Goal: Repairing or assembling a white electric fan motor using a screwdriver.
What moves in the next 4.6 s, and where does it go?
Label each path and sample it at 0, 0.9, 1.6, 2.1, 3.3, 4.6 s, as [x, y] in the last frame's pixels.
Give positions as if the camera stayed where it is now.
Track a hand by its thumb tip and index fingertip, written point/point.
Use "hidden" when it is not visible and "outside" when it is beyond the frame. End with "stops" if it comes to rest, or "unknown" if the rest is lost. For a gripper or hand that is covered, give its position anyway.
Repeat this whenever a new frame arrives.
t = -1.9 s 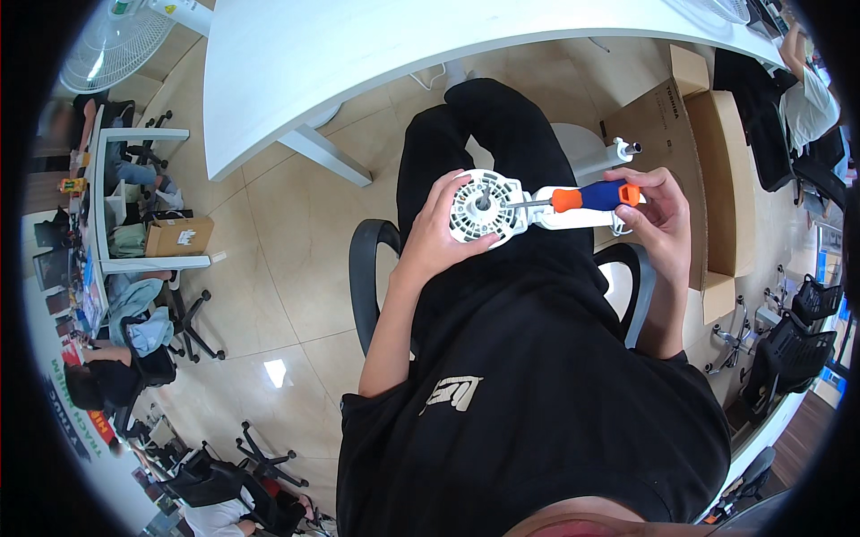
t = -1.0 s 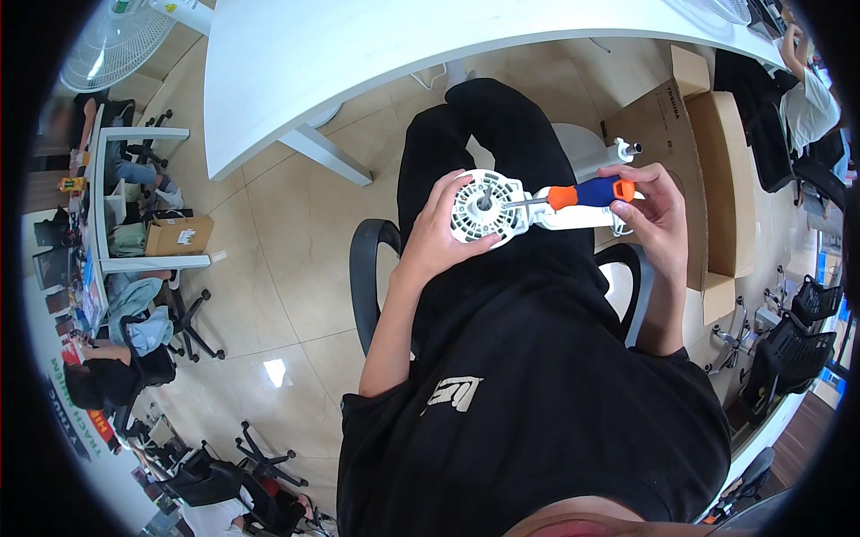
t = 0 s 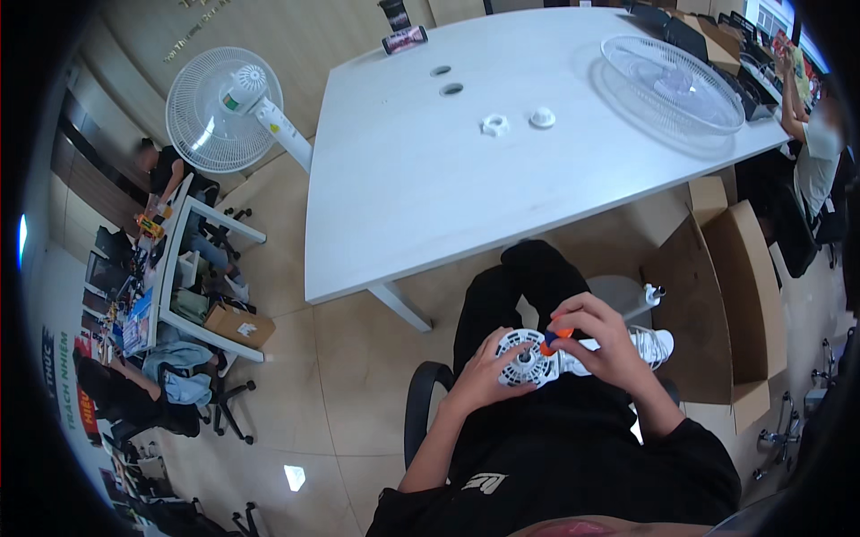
left hand: [531, 388]/[528, 344] [542, 367]/[526, 344] stops
right hand: [555, 347]/[554, 325] [557, 339]/[555, 321] [553, 340]/[559, 323] [550, 338]/[549, 321] [548, 349]/[550, 335] [547, 354]/[543, 341]

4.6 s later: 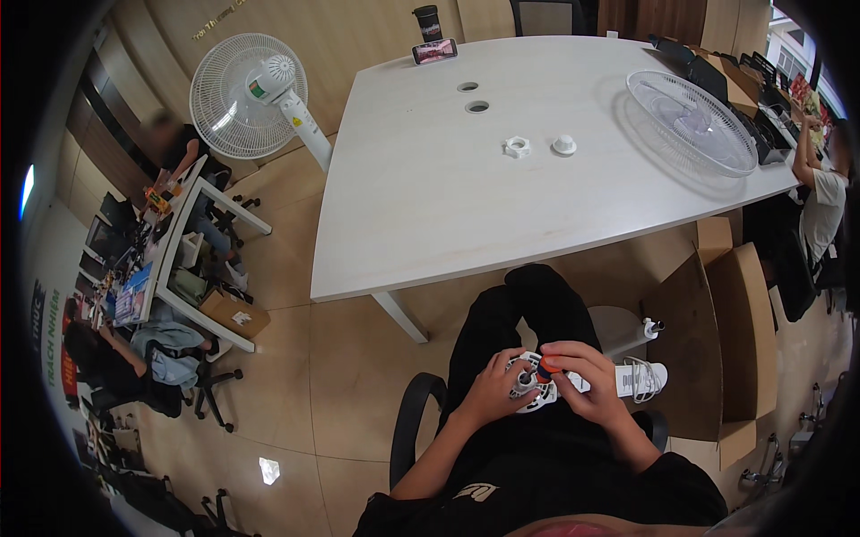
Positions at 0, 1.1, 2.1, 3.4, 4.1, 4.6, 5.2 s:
orange and blue screwdriver: [546, 371] [550, 366] [554, 368] [576, 366] [574, 368] [571, 371] [568, 372]
right hand: [548, 381]/[546, 368] [552, 373]/[557, 358] [559, 373]/[563, 357] [577, 372]/[586, 358] [577, 372]/[582, 356] [565, 377]/[579, 359] [570, 379]/[578, 360]

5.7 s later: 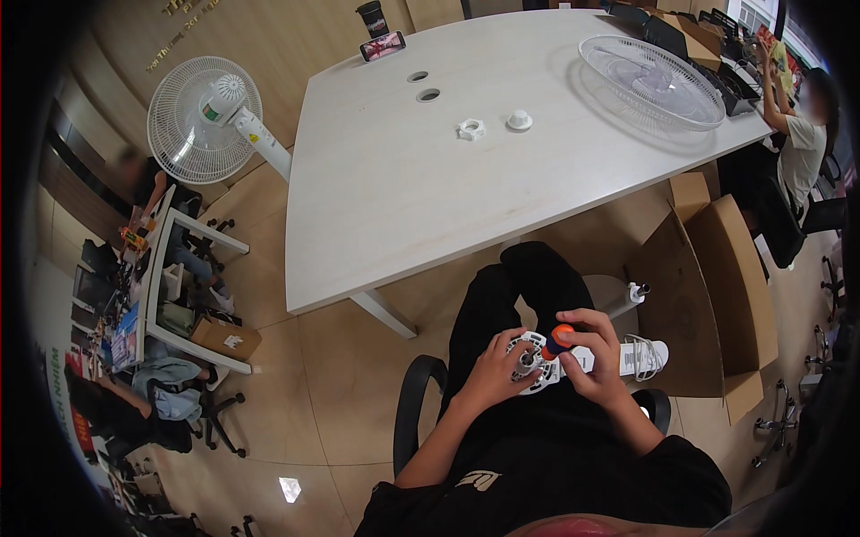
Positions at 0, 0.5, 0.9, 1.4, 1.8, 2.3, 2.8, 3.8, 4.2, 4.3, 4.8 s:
right hand: [561, 353]/[559, 336] [557, 352]/[563, 337] [559, 351]/[563, 335] [556, 355]/[558, 335] [551, 357]/[555, 343] [558, 348]/[557, 335] [561, 350]/[559, 332] [561, 346]/[568, 329] [569, 344]/[569, 326] [563, 344]/[569, 321] [567, 351]/[573, 329]

